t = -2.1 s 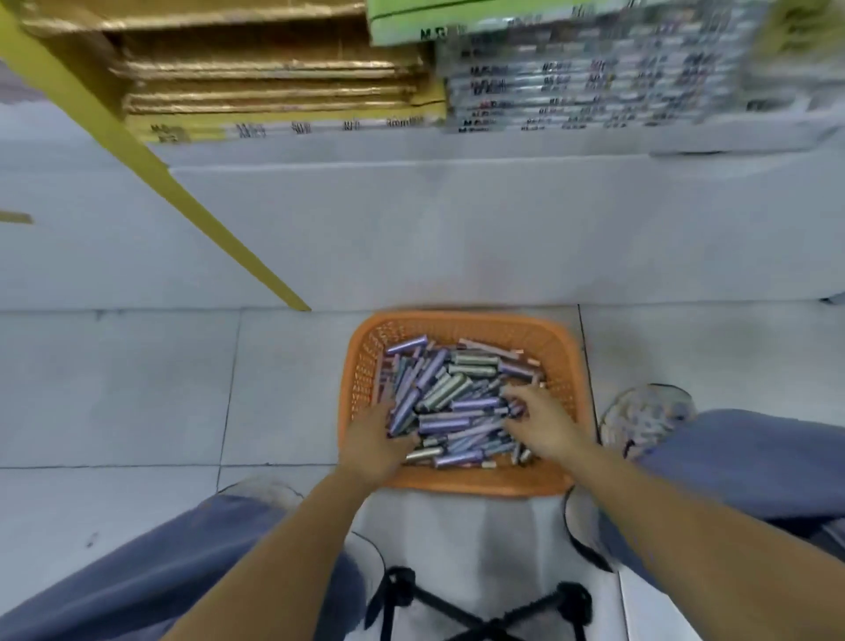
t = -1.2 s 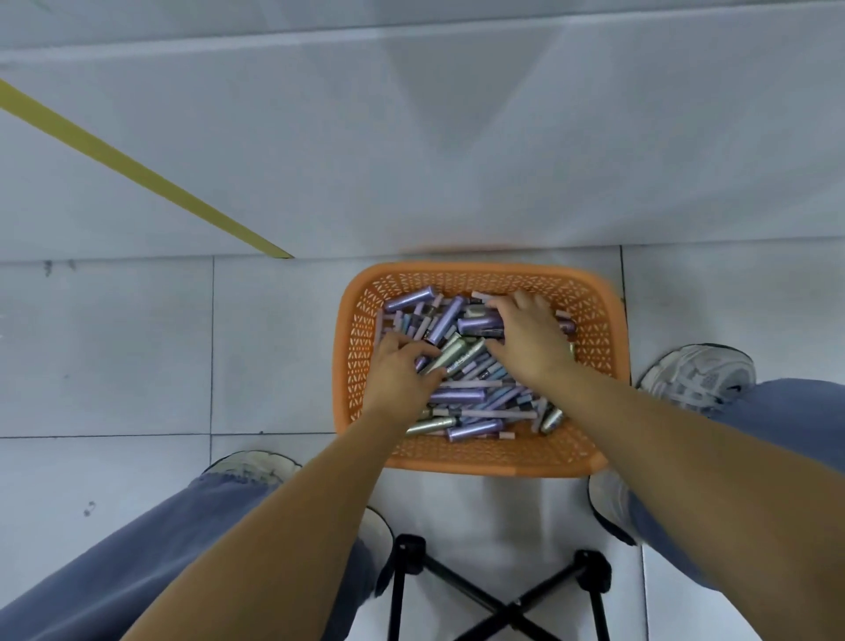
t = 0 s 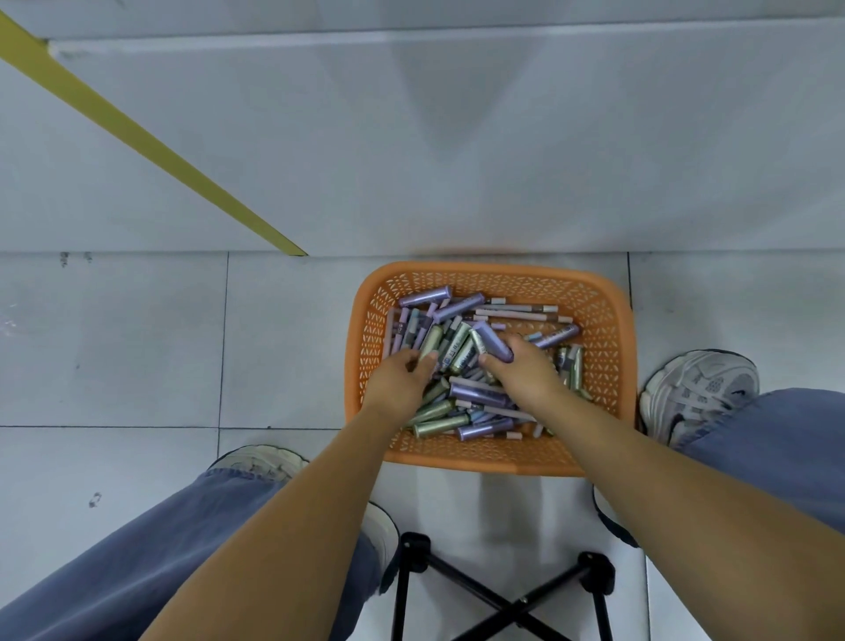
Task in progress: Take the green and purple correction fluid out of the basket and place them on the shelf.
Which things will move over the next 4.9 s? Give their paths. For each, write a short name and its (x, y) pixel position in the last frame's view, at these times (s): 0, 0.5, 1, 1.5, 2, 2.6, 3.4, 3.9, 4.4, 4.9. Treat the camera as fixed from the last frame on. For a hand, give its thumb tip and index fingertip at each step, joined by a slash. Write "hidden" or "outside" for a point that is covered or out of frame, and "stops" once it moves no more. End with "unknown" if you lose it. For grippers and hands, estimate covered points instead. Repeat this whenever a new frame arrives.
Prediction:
purple correction fluid tube: (492, 342) (500, 330) (501, 329) (547, 282) hidden hidden hidden hidden hidden hidden
green correction fluid tube: hidden hidden (474, 346) (455, 297) hidden hidden hidden hidden hidden hidden
green correction fluid tube: (430, 344) (454, 338) (448, 337) (416, 268) hidden hidden hidden hidden hidden hidden
left hand: (437, 350)/(426, 355) (456, 346)/(446, 342) (464, 347)/(468, 347) (496, 300)/(502, 270) unknown
right hand: (477, 353)/(482, 341) (477, 346)/(486, 331) (468, 343)/(476, 322) (482, 292)/(495, 260) unknown

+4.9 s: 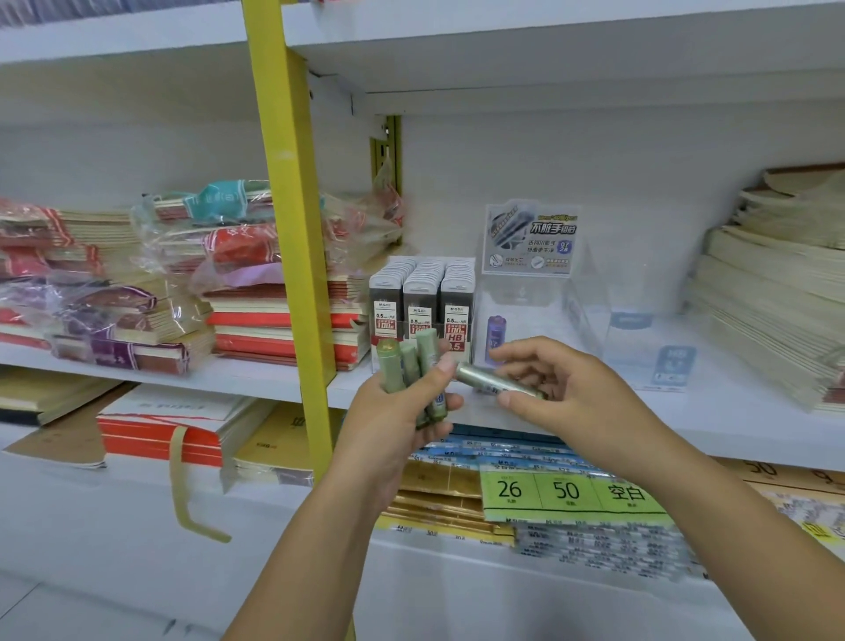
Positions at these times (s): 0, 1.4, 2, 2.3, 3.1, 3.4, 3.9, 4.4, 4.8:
green correction fluid tube: (496, 383) (521, 343) stops
green correction fluid tube: (432, 373) (454, 386) (516, 377) (517, 383) (578, 318) (567, 332) (560, 334) (552, 340) (552, 340)
green correction fluid tube: (412, 374) (438, 386) (468, 387) (438, 381) (459, 383) (469, 388) (474, 386) (497, 382) (532, 378)
green correction fluid tube: (391, 369) (425, 385) (449, 390) (420, 385) (443, 388) (447, 390) (443, 390) (462, 388) (461, 388)
left hand: (454, 361)/(456, 347) (468, 388)/(470, 381) (514, 407)/(510, 384) (488, 402)/(480, 380) (483, 390)/(487, 366) (493, 398)/(481, 381) (490, 399)/(480, 381) (511, 393)/(500, 369) (517, 406)/(508, 383)
right hand: (494, 395)/(483, 356) (524, 341)/(516, 318) (516, 360)/(510, 332) (534, 385)/(520, 365) (567, 328)/(573, 268) (559, 337)/(566, 291) (552, 339)/(558, 296) (578, 317)/(560, 294) (542, 362)/(540, 340)

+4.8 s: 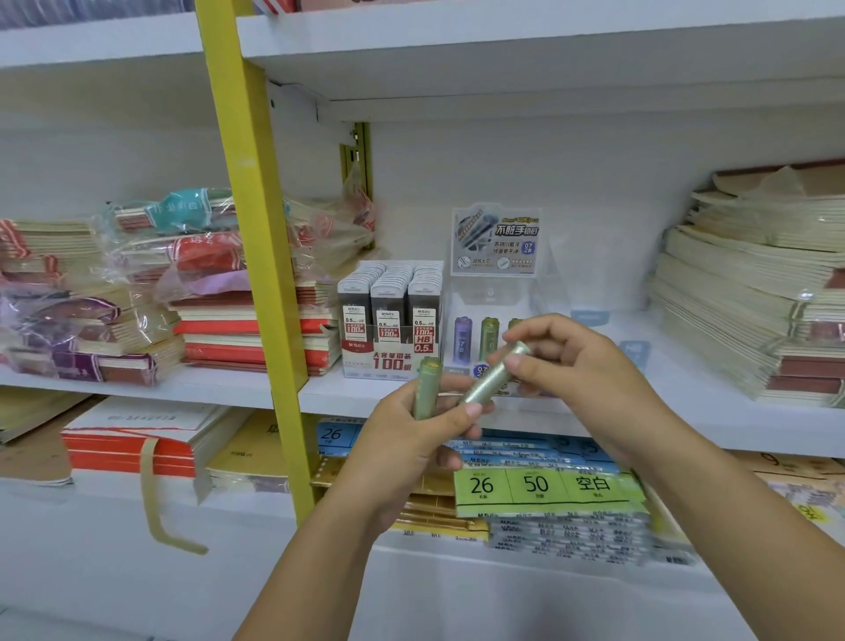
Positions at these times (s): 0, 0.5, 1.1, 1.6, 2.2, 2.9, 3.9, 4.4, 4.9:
green correction fluid tube: (494, 377) (470, 386) (511, 292) (490, 309) (486, 318) stops
green correction fluid tube: (426, 389) (411, 378) (434, 360) (428, 360) (436, 353) (516, 290) (513, 316) stops
left hand: (479, 403)/(473, 382) (452, 371)/(458, 368) (443, 358)/(461, 356) (439, 359)/(453, 346) (445, 359)/(455, 334) (474, 374)/(471, 338) (466, 396)/(467, 352) (469, 410)/(467, 362) outside
right hand: (503, 361)/(500, 340) (482, 392)/(469, 375) (511, 287)/(503, 250) (489, 308)/(484, 288) (509, 275)/(487, 272) (538, 272)/(535, 247) (516, 302)/(509, 297) (527, 285)/(504, 278) outside

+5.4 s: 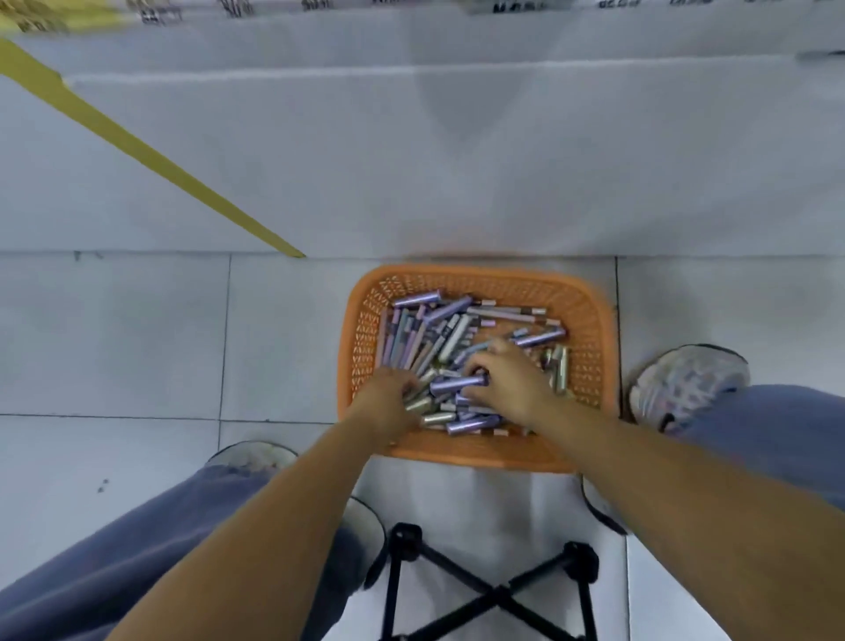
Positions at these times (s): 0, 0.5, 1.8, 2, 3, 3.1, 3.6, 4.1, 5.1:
purple correction fluid tube: (458, 383) (476, 400) (462, 315) (472, 296) hidden hidden hidden hidden hidden
green correction fluid tube: hidden hidden (440, 347) (442, 326) hidden hidden hidden hidden hidden
green correction fluid tube: hidden hidden (429, 348) (424, 325) hidden hidden hidden hidden hidden
green correction fluid tube: hidden hidden (417, 338) (407, 319) hidden hidden hidden hidden hidden
left hand: (419, 420)/(416, 388) (422, 407)/(416, 372) (450, 335)/(448, 337) (454, 314)/(458, 304) unknown
right hand: (461, 390)/(466, 378) (477, 417)/(482, 395) (452, 336)/(449, 321) (458, 324)/(461, 297) unknown

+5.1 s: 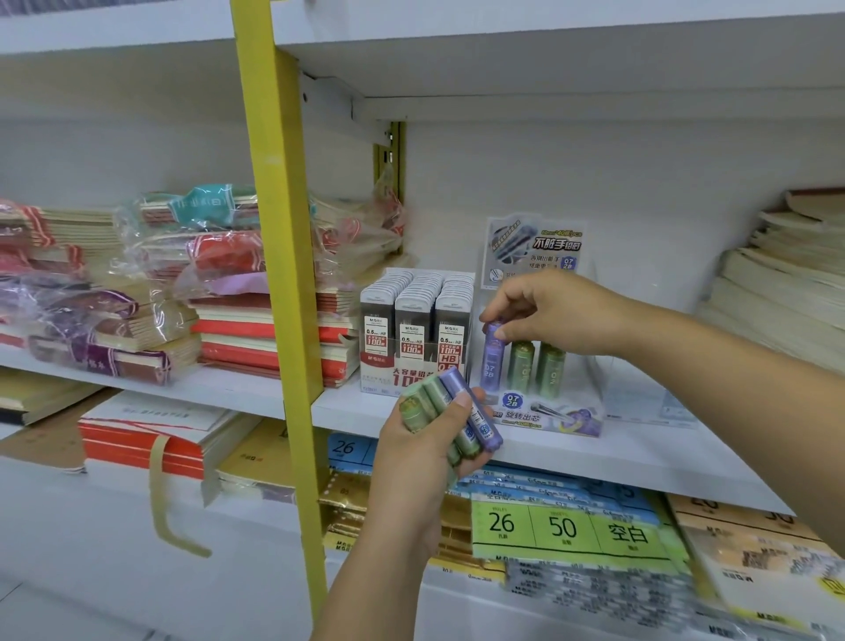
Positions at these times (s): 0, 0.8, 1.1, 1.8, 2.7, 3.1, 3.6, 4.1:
purple correction fluid tube: (471, 410) (536, 391) (624, 348) (601, 368) (584, 369) stops
green correction fluid tube: (452, 415) (477, 412) (475, 416) (464, 410) (502, 400) (541, 394) (574, 309) (520, 320)
green correction fluid tube: (430, 416) (456, 416) (454, 410) (442, 400) (482, 413) (468, 393) (459, 378) (446, 375)
green correction fluid tube: (413, 415) (434, 413) (438, 416) (431, 412) (465, 428) (450, 407) (444, 400) (437, 397)
left hand: (464, 396)/(463, 383) (509, 398)/(499, 372) (492, 401)/(487, 377) (479, 395)/(475, 370) (511, 385)/(524, 364) (509, 390)/(513, 385) (494, 383)/(494, 355) (471, 379)/(471, 372)
right hand: (491, 334)/(480, 322) (527, 400)/(525, 374) (631, 357)/(625, 339) (606, 350)/(606, 331) (509, 444)/(520, 403) (566, 379)/(564, 365) (600, 305)/(601, 274) (521, 307)/(521, 294)

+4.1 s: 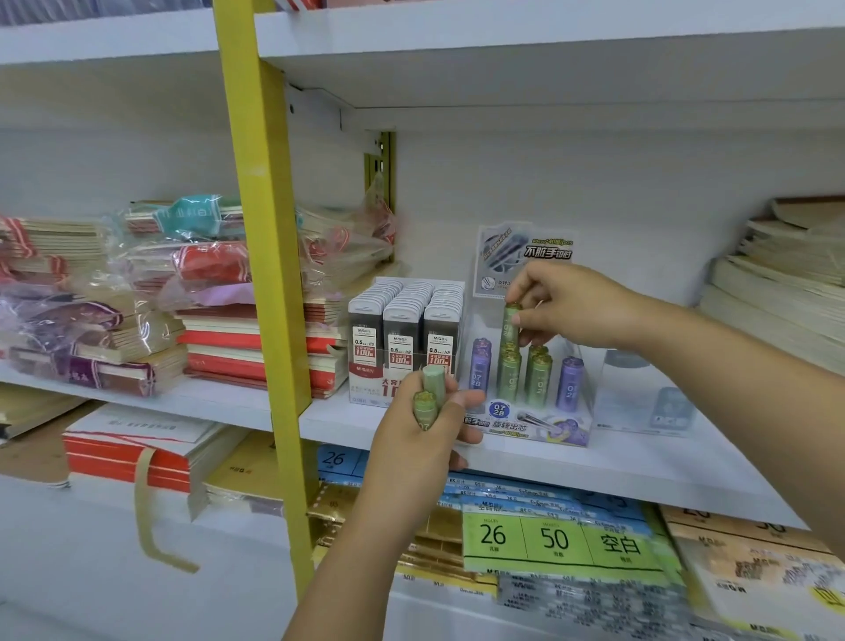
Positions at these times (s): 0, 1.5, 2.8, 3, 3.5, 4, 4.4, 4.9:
green correction fluid tube: (434, 386) (530, 423) (532, 318) (533, 332) (532, 339) stops
green correction fluid tube: (425, 408) (438, 419) (456, 385) (453, 385) (453, 384) (469, 389) (517, 395) (533, 287)
left hand: (460, 390)/(460, 382) (497, 413)/(494, 393) (460, 388)/(461, 364) (461, 388)/(461, 367) (461, 388)/(458, 366) (477, 406)/(488, 385) (500, 421)/(510, 393) (492, 412)/(488, 371)
right hand: (510, 316)/(510, 303) (536, 444)/(541, 414) (534, 314)/(524, 285) (536, 332)/(525, 310) (534, 334)/(518, 326) (532, 323)/(516, 317) (531, 386)/(513, 348) (545, 271)/(543, 249)

